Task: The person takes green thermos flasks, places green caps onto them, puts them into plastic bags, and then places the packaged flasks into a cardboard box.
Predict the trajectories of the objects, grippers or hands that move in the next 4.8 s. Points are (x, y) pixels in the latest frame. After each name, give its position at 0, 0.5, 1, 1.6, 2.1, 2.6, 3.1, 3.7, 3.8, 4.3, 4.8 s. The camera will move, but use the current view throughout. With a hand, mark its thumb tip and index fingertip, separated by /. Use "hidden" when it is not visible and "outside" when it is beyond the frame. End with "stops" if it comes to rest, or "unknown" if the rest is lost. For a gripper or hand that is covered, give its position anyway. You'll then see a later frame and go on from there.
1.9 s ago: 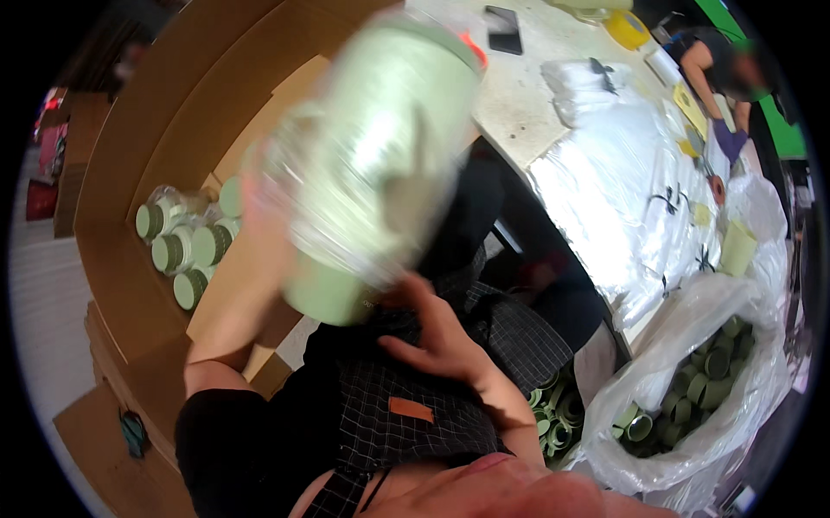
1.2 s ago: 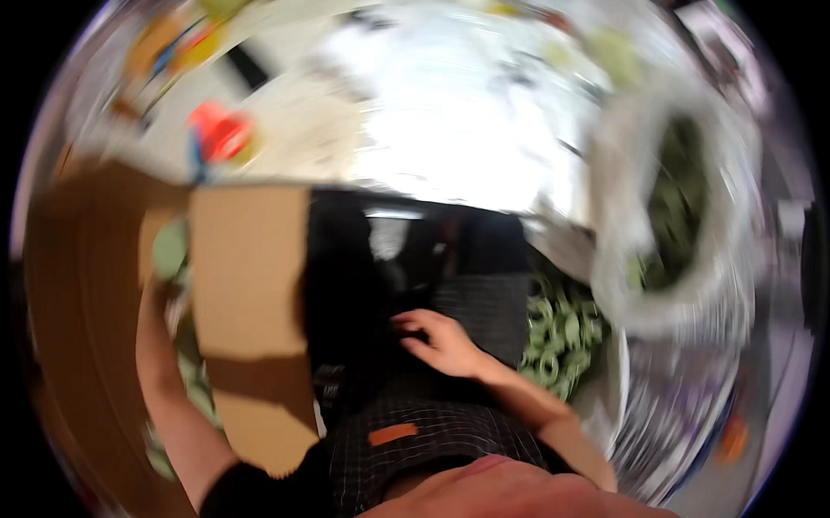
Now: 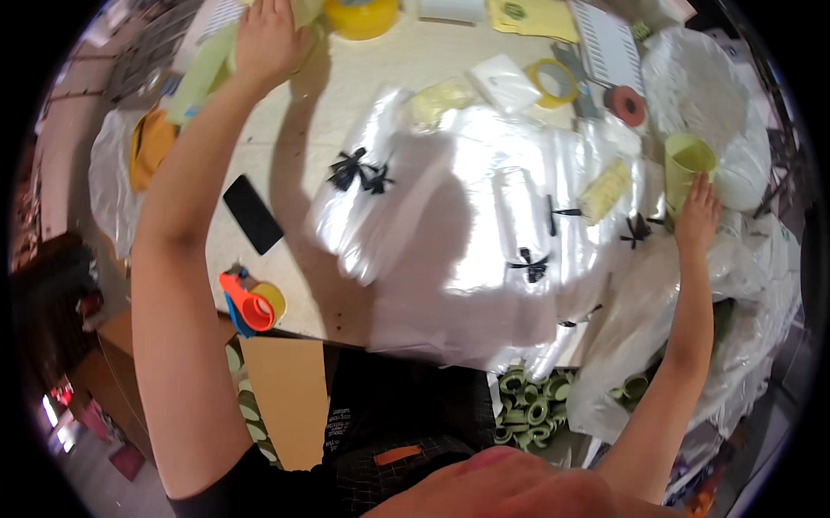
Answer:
green thermos flask: hidden outside outside (606, 107) (553, 272) (400, 425) (404, 363) (440, 425) (432, 450) (414, 454) (447, 435)
green thermos flask: (689, 171) (718, 175) (477, 223) stops
green thermos flask: (288, 16) (259, 51) (370, 176) stops
green thermos flask: (205, 75) (205, 75) (205, 75) (264, 130) (261, 226) stops
green flask cap: hidden hidden hidden hidden hidden hidden (513, 310) (488, 398) (472, 429) (459, 418) (430, 423)
left hand: (306, 29)/outside (197, 84)/(201, 94) (321, 240)/(323, 249) (212, 184)/(223, 173) (265, 301)/(263, 280) (397, 456)/(402, 444) (373, 414)/(382, 390) (377, 410)/(388, 396) (368, 415)/(381, 404) (349, 457)/(349, 447) (433, 456)/(428, 414)
right hand: (692, 200)/(698, 174) (703, 230)/(705, 228) (529, 310)/(506, 307) (635, 137)/(612, 130) (652, 316)/(638, 309) (500, 413)/(506, 406) (503, 332)/(509, 325) (513, 434)/(514, 408) (486, 474)/(501, 453) (477, 459)/(474, 435) (514, 337)/(513, 336)

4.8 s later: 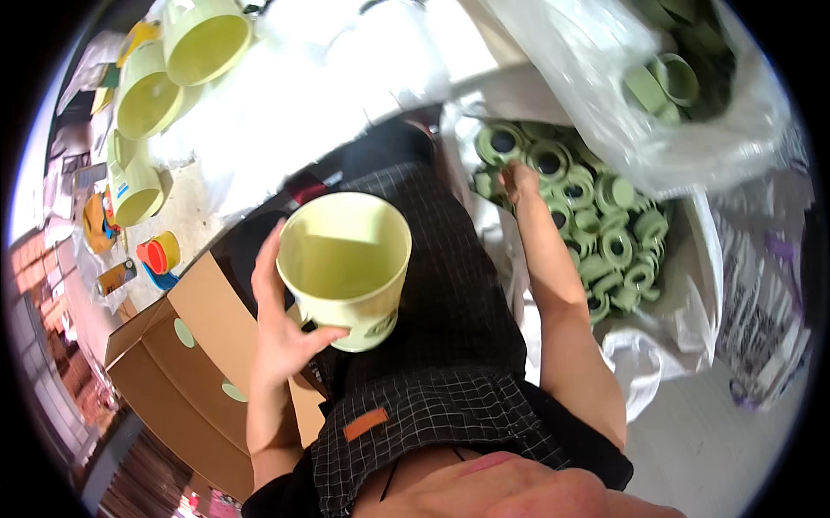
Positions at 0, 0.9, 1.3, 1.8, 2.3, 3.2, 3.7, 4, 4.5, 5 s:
green thermos flask: (346, 272) (359, 322) (332, 359) (332, 351) (334, 311) (337, 313) (337, 313) (314, 295) (191, 381) (287, 416)
green flask cap: (395, 298) (356, 344) (350, 343) (342, 342) (334, 340) (336, 343) (337, 345) (306, 360) (267, 378) (281, 409)
green ring-shaped flask base: hidden (328, 301) (340, 347) (377, 312) (348, 273) (344, 267) (344, 267) (276, 278) (141, 400) hidden
clear plastic bag: hidden hidden hidden hidden (283, 142) (262, 156) (352, 151) (320, 224) (193, 362) (290, 419)
left hand: (352, 329)/(290, 241) (328, 323)/(326, 290) (333, 332)/(326, 301) (342, 371)/(331, 339) (260, 127)/(264, 129) (305, 228)/(289, 232) (304, 185)/(285, 177) (330, 325)/(272, 302) (247, 394)/(233, 394) (297, 412)/(300, 403)
right hand: (509, 160)/(508, 161) (406, 307)/(384, 235) (397, 361)/(376, 289) (390, 253)/(375, 189) (350, 235)/(335, 209) (368, 164)/(361, 149) (454, 104)/(455, 110) (403, 272)/(390, 247) (295, 402)/(247, 377) (314, 320)/(296, 304)

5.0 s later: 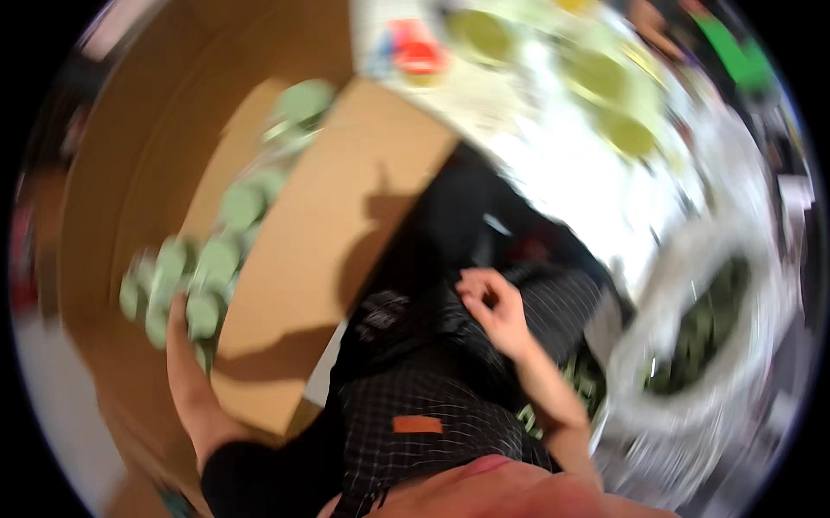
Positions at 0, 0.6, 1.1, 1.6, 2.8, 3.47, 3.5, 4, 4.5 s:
green thermos flask: (628, 129) (658, 140) (500, 319) (522, 268) (514, 304) (514, 307) (516, 309) (507, 327) (520, 333)
green ring-shaped flask base: hidden hidden hidden hidden hidden (548, 346) (560, 345) (557, 329) (568, 324)
left hand: (185, 278)/(195, 273) (323, 177)/(323, 160) (534, 262)/(527, 262) (504, 225)/(508, 224) (538, 333)/(551, 271) (541, 304)/(534, 283) (539, 307)/(537, 286) (508, 315)/(521, 298) (507, 341)/(523, 307)
right hand: (472, 295)/(473, 270) (649, 194)/(651, 182) (650, 353)/(664, 356) (641, 368)/(643, 357) (534, 351)/(541, 363) (572, 349)/(574, 346) (582, 351)/(585, 345) (563, 386)/(584, 342) (581, 350)/(590, 320)

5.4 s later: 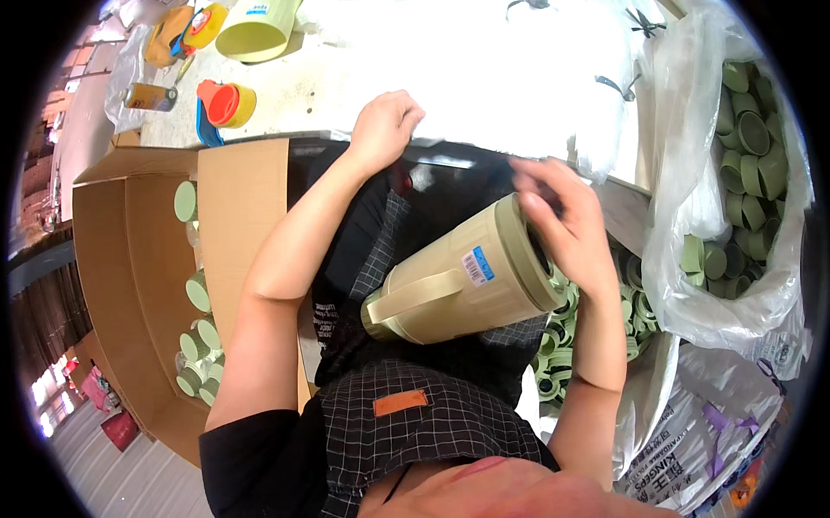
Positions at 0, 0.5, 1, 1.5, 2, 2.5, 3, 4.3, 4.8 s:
green thermos flask: (460, 278) (453, 271) (453, 271) (427, 242) (163, 297) (196, 309) hidden (186, 323) (186, 323)
green thermos flask: outside outside outside outside outside outside outside (350, 65) (403, 192)
green flask cap: (377, 317) (372, 319) (372, 319) (222, 319) (152, 315) (193, 304) hidden (184, 322) (184, 322)
green flask cap: hidden hidden hidden hidden hidden hidden hidden (535, 282) (556, 220)
green ring-shaped flask base: (529, 253) (518, 240) (518, 240) (463, 186) hidden hidden hidden hidden hidden
clear plastic bag: (447, 110) (502, 130) (535, 183) (419, 249) (165, 289) hidden hidden hidden hidden
left hand: (421, 116)/(415, 119) (468, 101)/(488, 128) (487, 184)/(489, 166) (341, 310)/(308, 275) (176, 328)/(184, 321) (224, 295)/(229, 293) (218, 198)/(207, 179) (308, 103)/(318, 95) (268, 209)/(282, 179)
right hand: (527, 192)/(516, 170) (499, 151)/(500, 142) (610, 204)/(603, 204) (422, 328)/(418, 297) (292, 385)/(243, 361) (423, 261)/(415, 231) (689, 217)/(694, 218) (518, 296)/(575, 264) (595, 233)/(584, 172)

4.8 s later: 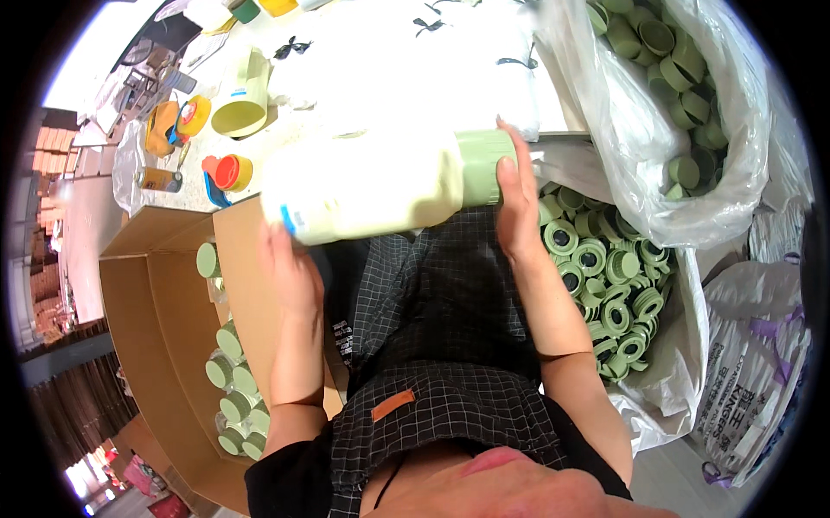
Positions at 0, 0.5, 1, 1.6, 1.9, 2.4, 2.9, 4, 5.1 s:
green thermos flask: (366, 185) (470, 252) (397, 246) (457, 246) (437, 270) (439, 279) (440, 280) (425, 248) (336, 253)
green flask cap: (484, 167) hidden hidden hidden (388, 318) (375, 317) (363, 315) (370, 299) (370, 299)
green ring-shaped flask base: hidden hidden hidden (575, 236) (477, 223) (483, 235) (500, 246) (465, 203) (313, 200)
clear plastic bag: hidden hidden hidden hidden hidden hidden hidden (422, 130) (345, 223)
left hand: (276, 224)/(282, 203) (453, 244)/(457, 216) (356, 255)/(341, 231) (397, 255)/(402, 233) (394, 274)/(403, 246) (413, 306)/(403, 269) (424, 329)/(418, 290) (395, 123)/(405, 138) (342, 324)/(306, 302)
right hand: (509, 157)/(495, 128) (579, 251)/(585, 246) (538, 292)/(550, 289) (585, 236)/(587, 226) (485, 284)/(476, 227) (483, 269)/(478, 227) (457, 177)/(445, 215) (423, 151)/(428, 145) (403, 329)/(385, 297)

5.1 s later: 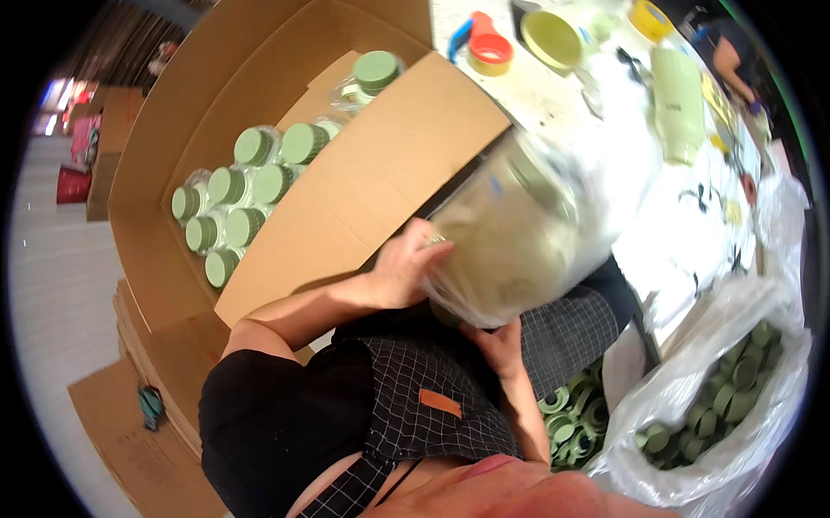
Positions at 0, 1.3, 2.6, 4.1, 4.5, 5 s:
green thermos flask: (512, 233) (270, 148) stops
green thermos flask: (677, 104) (707, 141) (494, 204) (497, 205) (554, 325) (584, 346)
green flask cap: hidden hidden (594, 361) hidden (505, 331) hidden
green ring-shaped flask base: hidden hidden hidden (542, 383) (651, 354) (599, 344)
left hand: (434, 269)/(449, 230) (496, 138)/(506, 105) (524, 185)/(527, 184) (563, 242)/(557, 209) (539, 303)/(549, 272) (513, 339)/(547, 302)
right hand: (463, 326)/(479, 289) (679, 170)/(699, 183) (604, 379)/(604, 357) (545, 382)/(545, 385) (625, 373)/(657, 352) (586, 361)/(604, 335)

